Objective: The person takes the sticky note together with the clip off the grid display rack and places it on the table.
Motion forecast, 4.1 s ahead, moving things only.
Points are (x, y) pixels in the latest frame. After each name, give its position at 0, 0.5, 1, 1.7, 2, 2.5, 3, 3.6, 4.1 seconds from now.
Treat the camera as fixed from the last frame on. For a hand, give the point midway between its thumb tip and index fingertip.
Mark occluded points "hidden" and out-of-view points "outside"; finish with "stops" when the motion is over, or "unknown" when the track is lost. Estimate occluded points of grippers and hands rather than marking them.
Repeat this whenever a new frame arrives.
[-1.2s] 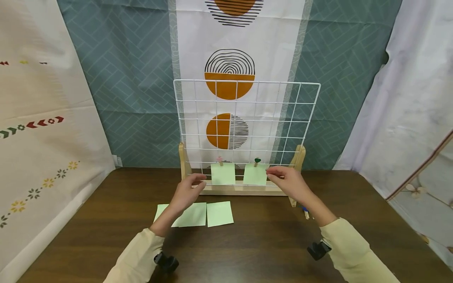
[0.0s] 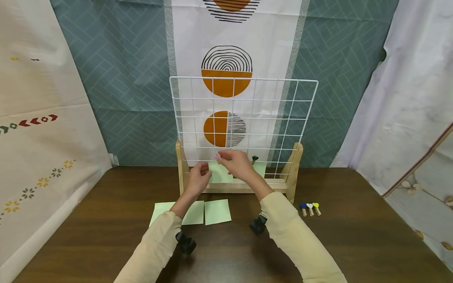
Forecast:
light green sticky note: (221, 172) (221, 172) (221, 173) (220, 172) (220, 172) (218, 173) (215, 179) (220, 189) (230, 197)
wooden clip with pink heart: (218, 159) (218, 159) (219, 159) (219, 159) (219, 157) (219, 156) (225, 156) (240, 163) (263, 172)
left hand: (208, 168) (208, 167) (208, 167) (209, 166) (208, 166) (206, 166) (205, 171) (206, 184) (217, 191)
right hand: (215, 156) (213, 155) (213, 157) (214, 157) (214, 154) (215, 154) (222, 154) (236, 160) (259, 170)

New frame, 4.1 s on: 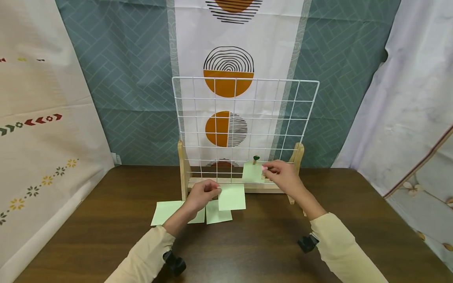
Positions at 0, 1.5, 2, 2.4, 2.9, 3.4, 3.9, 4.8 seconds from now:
light green sticky note: (231, 197) (244, 209) stops
wooden clip with pink heart: (264, 172) (316, 194) (324, 202) (325, 207) stops
left hand: (218, 190) (232, 202) (232, 202) (232, 202) (231, 201) (229, 199) (223, 198) (223, 188)
right hand: (261, 170) (313, 191) (321, 200) (322, 204) (321, 207) (321, 205) (320, 199) (294, 179)

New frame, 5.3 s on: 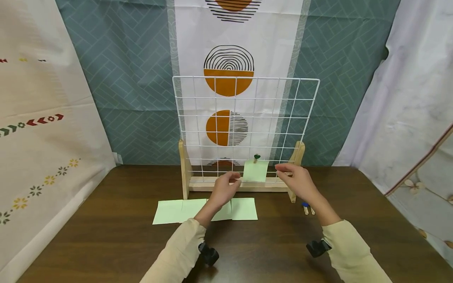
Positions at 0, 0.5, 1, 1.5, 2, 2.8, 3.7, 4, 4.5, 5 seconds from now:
light green sticky note: (256, 171) (256, 171) (256, 171) (256, 171) (256, 171) (257, 173) (255, 180) (258, 188) (264, 202) (273, 205)
wooden clip with green heart: (256, 158) (256, 158) (256, 158) (256, 157) (256, 157) (257, 155) (268, 159) (273, 164) (286, 176) (304, 188)
left hand: (238, 178) (241, 172) (242, 170) (246, 170) (247, 170) (246, 172) (243, 182) (245, 189) (251, 201) (259, 206)
right hand: (275, 170) (262, 159) (257, 156) (254, 154) (252, 155) (254, 153) (265, 157) (271, 161) (283, 174) (302, 185)

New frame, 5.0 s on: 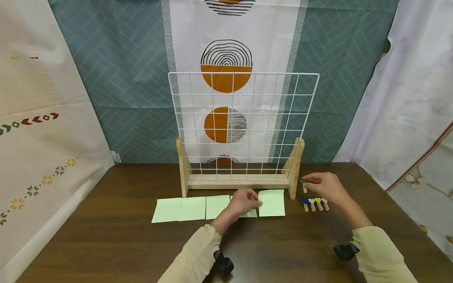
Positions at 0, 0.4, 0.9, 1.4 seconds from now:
wooden clip with green heart: (304, 185) (324, 190) (332, 199) (332, 203)
right hand: (301, 182) (321, 189) (329, 197) (330, 201)

